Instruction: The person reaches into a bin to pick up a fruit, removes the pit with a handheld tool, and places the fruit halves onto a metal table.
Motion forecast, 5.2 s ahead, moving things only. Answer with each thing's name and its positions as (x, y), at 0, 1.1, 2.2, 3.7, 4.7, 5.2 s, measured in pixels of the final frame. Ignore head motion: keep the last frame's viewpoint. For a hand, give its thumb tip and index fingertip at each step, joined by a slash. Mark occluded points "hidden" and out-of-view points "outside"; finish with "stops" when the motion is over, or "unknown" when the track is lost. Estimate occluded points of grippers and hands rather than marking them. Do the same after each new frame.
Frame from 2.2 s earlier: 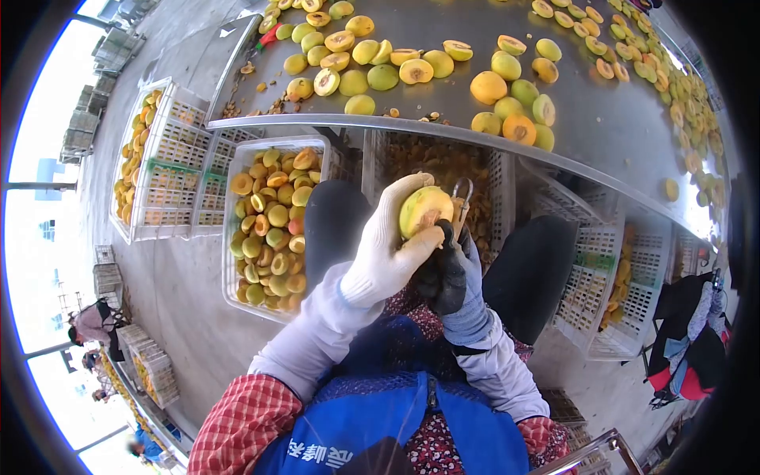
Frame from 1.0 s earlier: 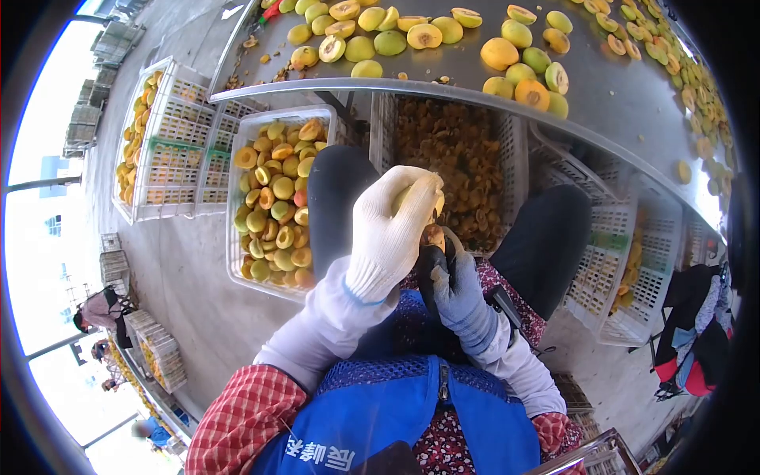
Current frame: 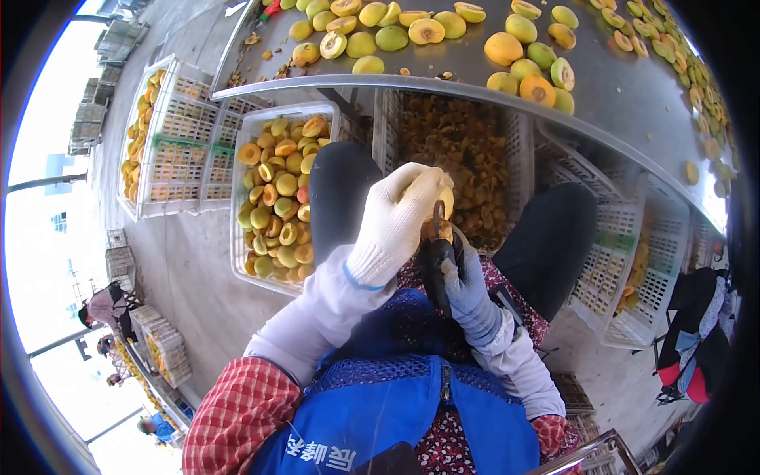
wooden-handled pitting tool: (438, 229) (419, 255) (434, 247) (430, 252) (437, 260) (427, 274)
yellow-green peach half: (435, 202) (415, 211) (422, 213) (412, 225) (430, 229) (429, 241)
left hand: (433, 175)/(451, 187) (406, 192)/(426, 186) (429, 200)/(436, 202) (418, 212)/(426, 207) (437, 225)/(451, 219) (439, 231)/(452, 231)
right hand: (435, 261)/(440, 221) (411, 261)/(420, 240) (424, 271)/(436, 236) (416, 274)/(427, 238) (436, 270)/(422, 278) (439, 273)/(420, 291)

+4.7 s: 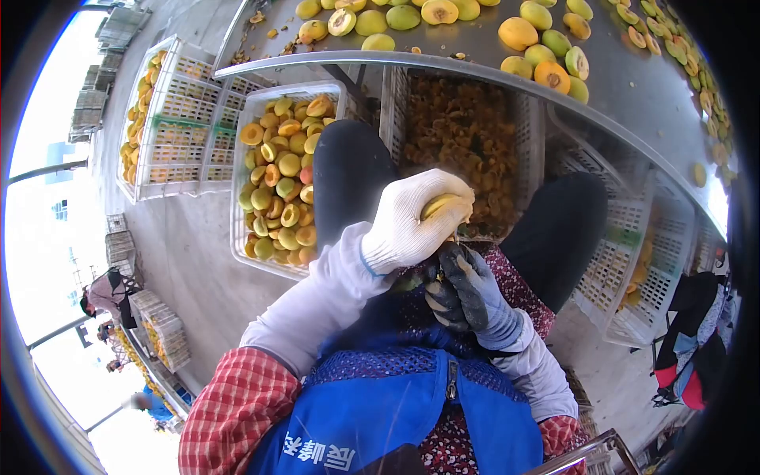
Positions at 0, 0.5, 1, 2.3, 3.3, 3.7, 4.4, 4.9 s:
wooden-handled pitting tool: (449, 243) (440, 258) (427, 266) (442, 199) (458, 180) (461, 221) (454, 238) (454, 241)
yellow-green peach half: (444, 210) (443, 222) (437, 234) hidden hidden hidden hidden hidden
yellow-green peach half: (379, 44) (379, 44) (379, 44) (379, 44) (456, 136) (454, 172) (461, 203) (458, 213)
left hand: (452, 205)/(466, 200) (454, 212)/(466, 213) (421, 194)/(446, 209) (324, 53)/(319, 54) (428, 101)/(468, 113) (449, 158)/(468, 149) (458, 184)/(476, 194) (458, 190)/(471, 204)
right hand: (448, 254)/(432, 263) (453, 257)/(432, 276) (451, 264)/(425, 289) (440, 203)/(432, 202) (452, 200)/(463, 175) (448, 253)/(464, 206) (447, 272)/(449, 227) (450, 266)/(438, 250)

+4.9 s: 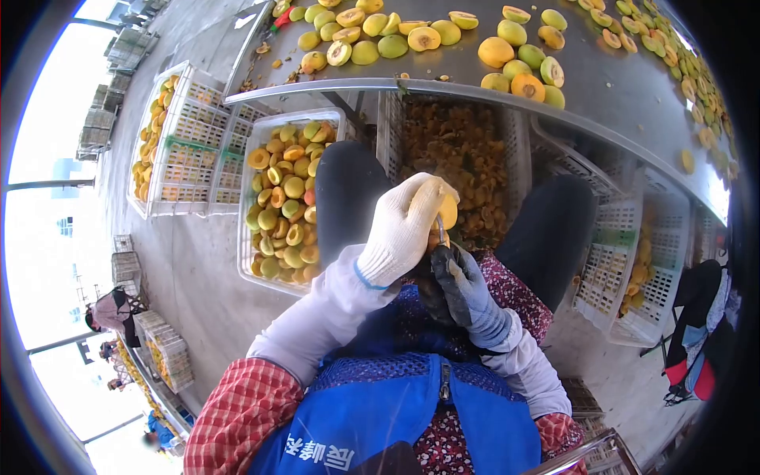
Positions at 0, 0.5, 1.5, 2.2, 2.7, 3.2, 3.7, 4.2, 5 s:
wooden-handled pitting tool: (441, 239) (454, 238) (438, 247) (446, 259) (449, 278) (452, 217) (442, 191) (462, 145) (427, 195)
yellow-green peach half: (442, 211) (445, 195) (438, 219) (445, 225) (450, 235) (308, 182) hidden hidden hidden
pale green peach half: (338, 53) (338, 53) (338, 53) (338, 53) (338, 53) (338, 53) (338, 53) (409, 97) (413, 178)
left hand: (436, 187)/(450, 201) (441, 192)/(453, 165) (423, 198)/(444, 193) (444, 214)/(459, 200) (433, 183)/(467, 224) (281, 161)/(311, 157) (319, 59)/(308, 52) (399, 100)/(417, 76) (398, 151)/(423, 150)
right hand: (438, 261)/(427, 249) (459, 243)/(438, 255) (437, 272)/(428, 243) (455, 262)/(430, 283) (470, 277)/(426, 296) (453, 225)/(440, 230) (442, 191)/(432, 203) (469, 145)/(449, 159) (431, 218)/(437, 182)

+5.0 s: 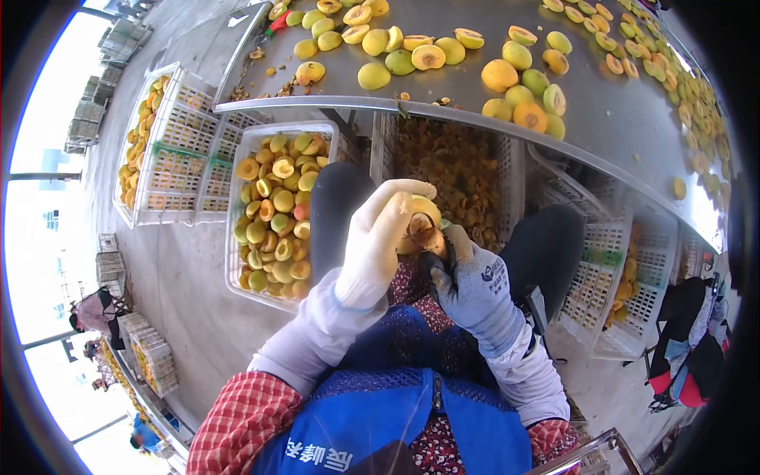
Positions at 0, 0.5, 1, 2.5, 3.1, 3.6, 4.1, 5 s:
wooden-handled pitting tool: (430, 239) (428, 264) (433, 272) (457, 226) (463, 196) (479, 221) (447, 259) (440, 276)
pale green peach half: (418, 223) (426, 236) (417, 244) hidden hidden hidden hidden hidden
yellow peach half: (374, 76) (374, 76) (374, 76) (374, 76) (422, 139) (456, 219) (425, 241) (435, 249)
left hand: (406, 198)/(429, 194) (416, 215)/(431, 216) (431, 228)/(437, 227) (357, 95)/(340, 99) (411, 138)/(427, 111) (474, 244)/(456, 180) (418, 202)/(446, 213) (443, 236)/(458, 230)
right hand: (433, 262)/(441, 226) (418, 294)/(433, 257) (422, 300)/(434, 262) (467, 218)/(443, 236) (460, 213)/(450, 197) (459, 242)/(464, 205) (437, 283)/(453, 254) (437, 305)/(429, 267)

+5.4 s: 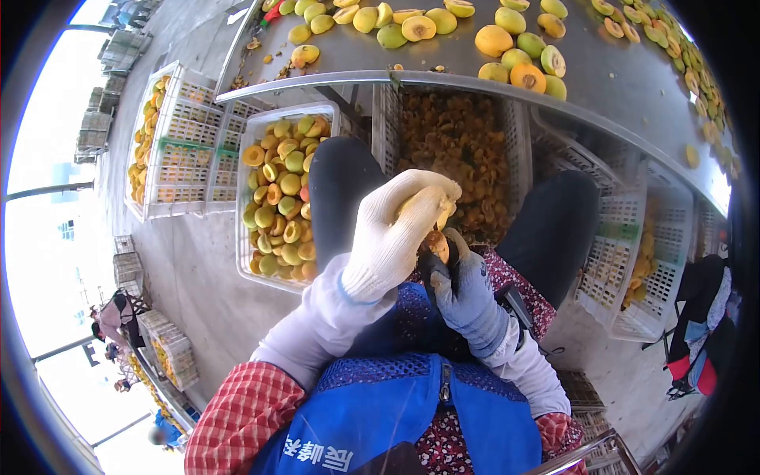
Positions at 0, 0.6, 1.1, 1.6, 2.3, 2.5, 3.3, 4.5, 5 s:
wooden-handled pitting tool: (436, 245) (441, 261) (466, 236) (470, 204) (477, 165) (462, 148) (436, 223) (430, 241) (438, 252)
yellow peach half: (430, 210) (451, 225) (403, 207) hidden hidden hidden hidden hidden hidden
green peach half: (391, 37) (391, 37) (391, 37) (391, 37) (396, 40) (423, 103) (434, 188) (432, 217) (450, 217)
left hand: (431, 191)/(451, 193) (445, 199)/(470, 202) (378, 176)/(415, 189) (284, 153)/(269, 145) (396, 28)/(397, 28) (400, 69)/(431, 75) (436, 162)/(446, 181) (430, 196)/(445, 200) (444, 188)/(464, 199)
right hand: (425, 273)/(442, 223) (459, 254)/(419, 279) (480, 219)/(466, 240) (462, 215)/(451, 216) (473, 169)/(459, 176) (464, 164)/(457, 151) (432, 251)/(437, 215) (431, 258)/(422, 234) (445, 247)/(430, 263)

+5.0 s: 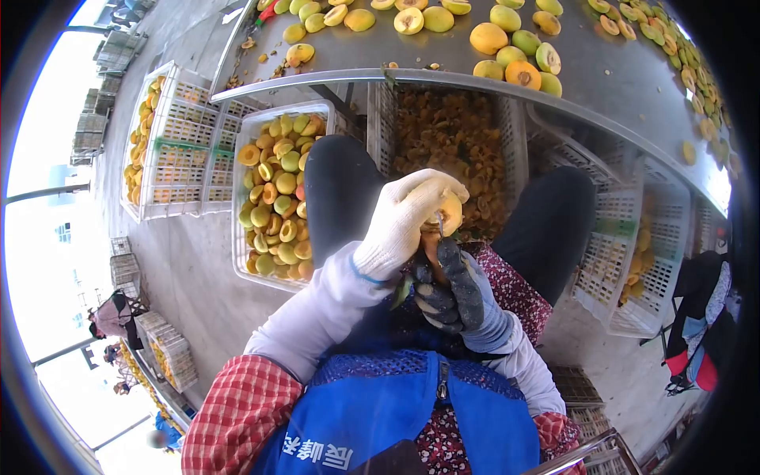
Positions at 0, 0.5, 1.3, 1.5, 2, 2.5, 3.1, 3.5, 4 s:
wooden-handled pitting tool: (433, 249) (431, 258) (438, 205) (418, 201) (477, 167) (510, 162) (477, 176) (459, 207) (463, 244)
green peach half: (445, 214) (434, 225) hidden hidden hidden hidden hidden hidden hidden
large orange peach half: (488, 38) (488, 38) (488, 38) (488, 38) (488, 38) (481, 42) (459, 155) (453, 169) (455, 195)
left hand: (440, 185)/(459, 196) (428, 203)/(450, 216) (276, 180)/(261, 174) (302, 185)/(285, 172) (394, 71)/(391, 55) (493, 42)/(479, 22) (456, 125)/(467, 114) (459, 165)/(459, 128) (475, 194)/(484, 169)
right hand: (441, 245)/(426, 260) (447, 249)/(416, 276) (458, 198)/(427, 220) (432, 191)/(405, 217) (476, 169)/(461, 184) (511, 166)/(492, 176) (472, 201)/(481, 170) (458, 238)/(450, 200) (483, 232)/(448, 249)

